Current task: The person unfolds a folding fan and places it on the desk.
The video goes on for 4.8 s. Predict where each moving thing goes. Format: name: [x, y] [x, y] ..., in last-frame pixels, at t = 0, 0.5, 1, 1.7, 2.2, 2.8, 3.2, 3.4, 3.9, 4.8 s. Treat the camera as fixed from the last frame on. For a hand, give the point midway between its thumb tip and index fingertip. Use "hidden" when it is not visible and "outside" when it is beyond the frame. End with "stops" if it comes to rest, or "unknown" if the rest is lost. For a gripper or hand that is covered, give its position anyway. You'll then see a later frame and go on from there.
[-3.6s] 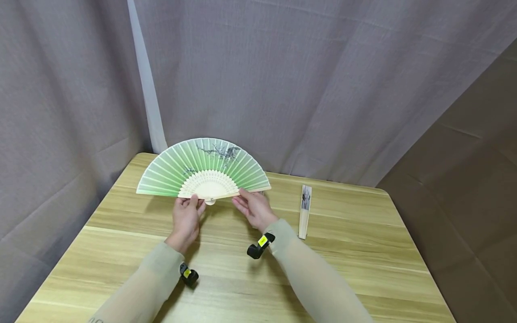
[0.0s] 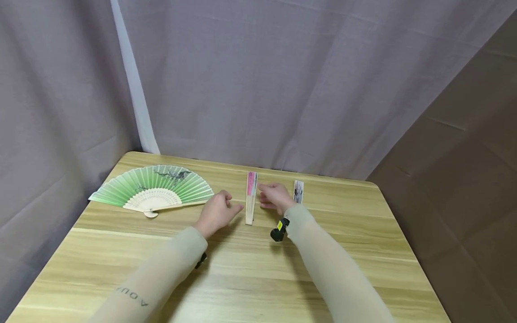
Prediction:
left hand: [245, 201] [256, 210] [259, 216] [259, 217] [258, 215] [256, 211] [252, 206] [253, 204] stops
right hand: [268, 187] [265, 191] [262, 196] [262, 195] [262, 195] [260, 195] [258, 192] [259, 193] [257, 191] [254, 190]

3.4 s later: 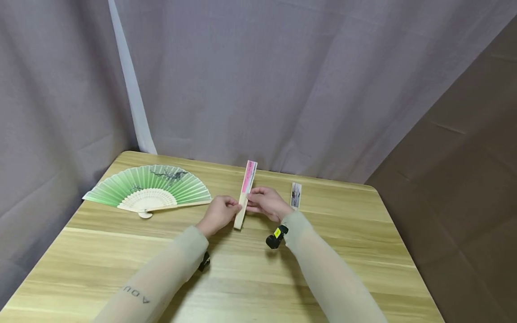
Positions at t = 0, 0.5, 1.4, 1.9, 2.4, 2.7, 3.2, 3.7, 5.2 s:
pink folding fan: [245, 195] [245, 192] [241, 191] [242, 191] [242, 189] [240, 187] [237, 185] [236, 182] [232, 177]
left hand: [249, 206] [249, 205] [246, 204] [247, 204] [246, 206] [243, 206] [241, 203] [240, 203] [235, 195]

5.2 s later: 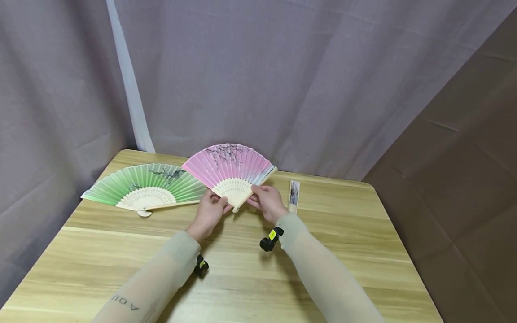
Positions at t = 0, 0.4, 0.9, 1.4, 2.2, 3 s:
pink folding fan: [231, 175] [228, 172] [226, 169] stops
left hand: [234, 194] [231, 192] [228, 190] [228, 191] [225, 187] [221, 187]

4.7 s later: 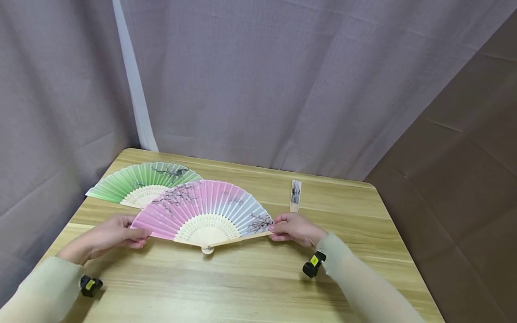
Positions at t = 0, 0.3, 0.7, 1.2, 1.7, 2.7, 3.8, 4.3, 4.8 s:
pink folding fan: [204, 214] [203, 230] [199, 238] [198, 236] stops
gray and white folding fan: [295, 203] [295, 203] [295, 203] [295, 203] [295, 203] [295, 203] [294, 202] [295, 200] [291, 190]
left hand: [159, 233] [149, 253] [143, 259] [139, 256] unknown
right hand: [279, 227] [278, 241] [276, 249] [277, 245] [284, 229] [307, 197] [305, 198] [303, 199] [299, 189]

